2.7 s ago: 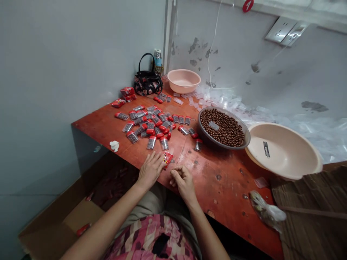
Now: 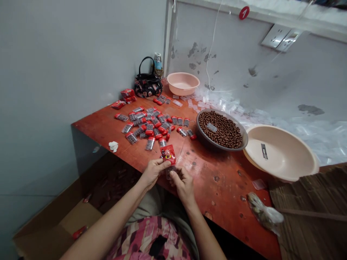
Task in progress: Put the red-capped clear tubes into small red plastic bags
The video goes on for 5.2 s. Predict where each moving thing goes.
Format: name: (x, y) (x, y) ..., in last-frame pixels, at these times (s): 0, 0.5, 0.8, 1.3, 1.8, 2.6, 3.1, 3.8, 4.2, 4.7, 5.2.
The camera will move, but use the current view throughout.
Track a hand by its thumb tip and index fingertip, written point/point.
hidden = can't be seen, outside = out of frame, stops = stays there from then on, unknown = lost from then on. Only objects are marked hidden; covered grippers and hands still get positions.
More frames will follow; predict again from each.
small red plastic bag: (168, 155) (166, 156) (164, 158) (163, 158) (163, 161) (154, 165) (132, 167) hidden hidden hidden hidden
red-capped clear tube: (171, 169) (169, 170) (168, 172) (167, 172) (166, 174) (155, 172) (135, 170) hidden hidden hidden hidden
red-capped clear tube: (191, 134) (191, 134) (191, 134) (191, 134) (191, 134) (191, 134) (191, 134) (191, 134) (191, 134) (187, 129) (185, 150)
left hand: (170, 162)/(171, 165) (170, 164)/(171, 167) (168, 164)/(170, 167) (165, 166)/(168, 169) (165, 168)/(167, 171) (156, 169)/(161, 173) (135, 174)/(144, 172) (162, 163)/(166, 158) (163, 163)/(163, 155) (160, 158)/(160, 161) (162, 160)/(162, 162)
right hand: (173, 172)/(172, 170) (172, 172)/(173, 170) (173, 171)/(174, 172) (172, 172)/(173, 174) (172, 173)/(172, 175) (163, 177)/(161, 171) (160, 175)/(159, 171) (172, 165)/(171, 162) (170, 160)/(170, 155) (186, 131)/(183, 127) (171, 154)/(171, 149)

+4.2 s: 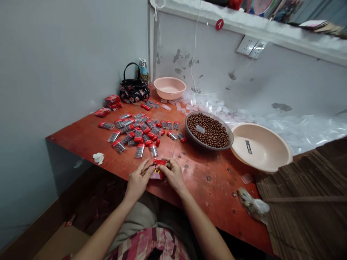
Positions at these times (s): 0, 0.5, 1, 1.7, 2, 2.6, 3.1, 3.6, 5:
small red plastic bag: (158, 169) (150, 166) (151, 166) (140, 173) (140, 168) (152, 165) (159, 162) (161, 162) (158, 160)
red-capped clear tube: (182, 137) (177, 133) (175, 155) (174, 159) (174, 162) (158, 178) (163, 175) stops
left hand: (154, 170)/(154, 162) (151, 165)/(151, 169) (153, 167)/(153, 169) (143, 170)/(143, 174) (143, 165)/(143, 166) (153, 165)/(155, 167) (162, 169)/(164, 174) (163, 172)/(164, 177) (160, 166)/(162, 170)
right hand: (161, 166)/(161, 161) (176, 135)/(173, 131) (162, 160)/(162, 154) (180, 158)/(172, 155) (175, 168)/(176, 167) (160, 184)/(163, 184) (163, 180)/(165, 182) (164, 177)/(165, 179) (165, 181)/(165, 177)

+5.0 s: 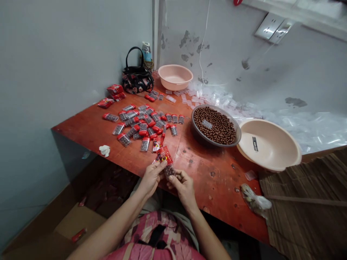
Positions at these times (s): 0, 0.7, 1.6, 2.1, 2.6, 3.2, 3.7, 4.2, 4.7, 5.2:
small red plastic bag: (157, 162) (157, 162) (162, 159) (163, 161) (158, 164) (146, 158) (152, 156) (157, 155) (161, 152) (161, 153)
red-capped clear tube: (173, 130) (173, 130) (173, 130) (173, 130) (173, 130) (173, 141) (164, 166) stops
left hand: (166, 162)/(168, 166) (171, 169)/(171, 174) (160, 164)/(163, 157) (160, 165)/(163, 160) (160, 163)/(161, 166) (146, 155)/(145, 155) (152, 154)/(152, 154) (156, 154)/(157, 155) (165, 159)/(165, 161) (165, 161)/(167, 164)
right hand: (171, 176)/(171, 172) (171, 174)/(175, 172) (172, 170)/(171, 174) (165, 164)/(168, 159) (166, 153)/(165, 152) (173, 144)/(173, 146) (166, 171)/(167, 170) stops

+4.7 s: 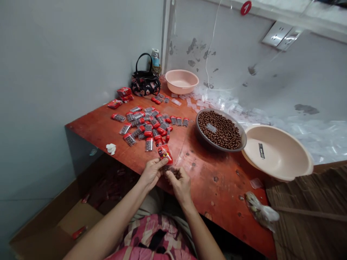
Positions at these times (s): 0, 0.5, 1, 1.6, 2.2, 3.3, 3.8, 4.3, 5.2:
small red plastic bag: (165, 153) (165, 154) (163, 155) (164, 159) (164, 159) (158, 162) (158, 160) (157, 160) (158, 169)
red-capped clear tube: (168, 167) (168, 169) (166, 169) (165, 172) (165, 171) (161, 176) (162, 172) (162, 173) (161, 177)
left hand: (168, 160)/(169, 162) (169, 162)/(170, 165) (167, 163)/(171, 164) (168, 168)/(172, 166) (164, 169)/(168, 169) (161, 169)/(164, 171) (162, 165)/(167, 166) (159, 169)/(165, 171) (163, 175)/(165, 181)
right hand: (170, 172)/(171, 170) (170, 171)/(170, 173) (169, 172)/(168, 173) (167, 176)/(167, 175) (169, 173)/(171, 172) (167, 174)/(166, 173) (165, 178)/(165, 175) (167, 177)/(167, 177) (165, 177)/(169, 177)

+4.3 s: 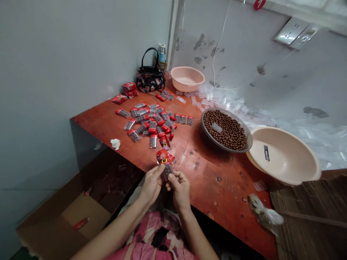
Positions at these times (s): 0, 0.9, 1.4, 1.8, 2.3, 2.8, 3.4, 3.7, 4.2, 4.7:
small red plastic bag: (163, 157) (163, 167) hidden hidden hidden hidden hidden hidden hidden hidden
small red plastic bag: (171, 157) (171, 157) (171, 157) (169, 158) (164, 166) (145, 167) (124, 160) (129, 158) (149, 153) (161, 149)
red-capped clear tube: (153, 141) (153, 141) (153, 141) (153, 141) (153, 141) (153, 141) (151, 141) (157, 152) (163, 163) (166, 161)
left hand: (164, 166)/(170, 169) (168, 173)/(169, 179) (144, 174)/(145, 166) (166, 162)/(169, 156) (163, 165)/(166, 162) (153, 165)/(153, 170) (132, 158)/(132, 158) (136, 155)/(136, 154) (152, 151)/(152, 152) (163, 152)/(163, 152)
right hand: (171, 175)/(171, 175) (169, 175)/(173, 175) (174, 169)/(174, 172) (176, 168)/(175, 169) (168, 163)/(169, 156) (165, 142)/(168, 140) (150, 145)/(155, 141) (157, 158)/(158, 154) (164, 168)/(163, 166) (167, 167)/(165, 166)

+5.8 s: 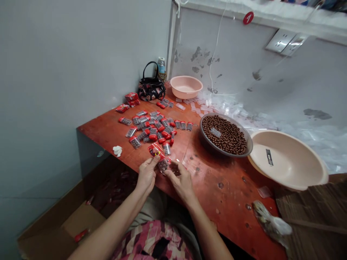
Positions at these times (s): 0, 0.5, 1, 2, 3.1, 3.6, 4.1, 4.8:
small red plastic bag: (157, 152) (162, 154) (162, 155) (154, 170) hidden hidden hidden hidden
small red plastic bag: hidden (180, 166) (180, 166) (180, 166) (179, 165) (164, 161) (157, 162) (146, 157)
red-capped clear tube: (163, 165) (166, 166) (167, 168) (159, 175) hidden hidden hidden hidden
left hand: (160, 157)/(161, 159) (165, 160)/(167, 164) (166, 161)/(167, 163) (157, 177)/(162, 180) (175, 171)/(182, 166) (161, 168)/(159, 155) unknown
right hand: (170, 170)/(171, 163) (170, 172)/(170, 172) (171, 174)/(171, 172) (159, 180)/(166, 175) (181, 163)/(182, 160) (169, 159)/(170, 154) (163, 154)/(163, 152) (166, 154)/(167, 153)

